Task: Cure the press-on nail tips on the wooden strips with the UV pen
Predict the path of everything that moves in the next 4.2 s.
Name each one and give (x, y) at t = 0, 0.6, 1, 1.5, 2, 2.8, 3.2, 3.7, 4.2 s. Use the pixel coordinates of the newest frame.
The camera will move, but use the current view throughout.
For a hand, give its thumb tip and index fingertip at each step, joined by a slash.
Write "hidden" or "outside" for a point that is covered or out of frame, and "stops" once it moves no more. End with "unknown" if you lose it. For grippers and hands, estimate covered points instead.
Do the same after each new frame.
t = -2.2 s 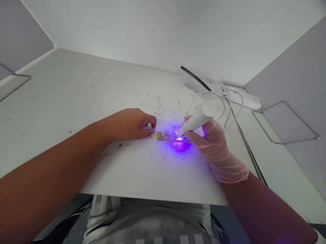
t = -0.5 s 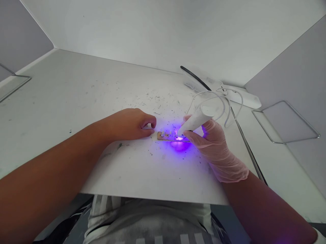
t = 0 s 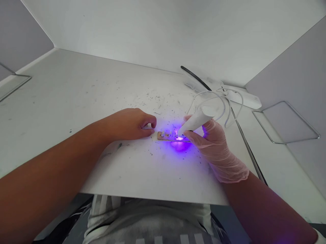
left hand: (150, 131)/(151, 130) (149, 131)/(151, 130) (149, 131)/(151, 131) (151, 131)/(150, 132) (152, 132)/(151, 133) (158, 136)/(153, 136) (159, 135)/(154, 135) stops

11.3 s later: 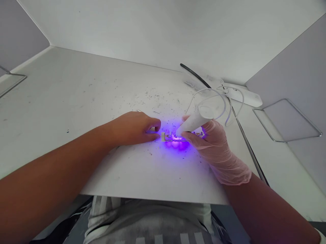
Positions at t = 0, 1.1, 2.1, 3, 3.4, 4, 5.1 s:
left hand: (157, 135)/(153, 134) (156, 135)/(153, 135) (156, 135)/(153, 135) (159, 135)/(161, 130) (162, 134)/(169, 127) (163, 134)/(169, 129) (163, 134)/(167, 130)

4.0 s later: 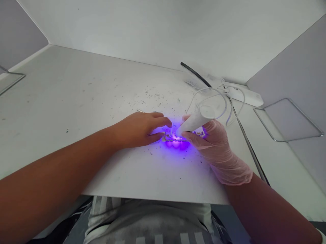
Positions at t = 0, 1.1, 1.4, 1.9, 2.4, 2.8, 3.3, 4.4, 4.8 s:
left hand: (163, 134)/(169, 129) (163, 134)/(167, 130) (163, 134)/(167, 129) (162, 134)/(167, 129) (158, 133)/(153, 135) (159, 133)/(147, 134) (154, 129)/(158, 134) (156, 133)/(146, 133) (151, 133)/(143, 129)

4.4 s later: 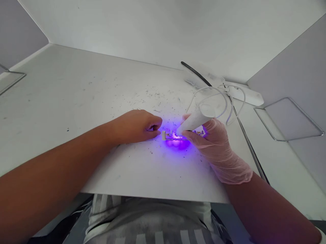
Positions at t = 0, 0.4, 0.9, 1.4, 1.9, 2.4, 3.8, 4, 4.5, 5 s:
left hand: (156, 132)/(147, 132) (152, 132)/(143, 128) (153, 132)/(148, 133) (154, 131)/(152, 134) stops

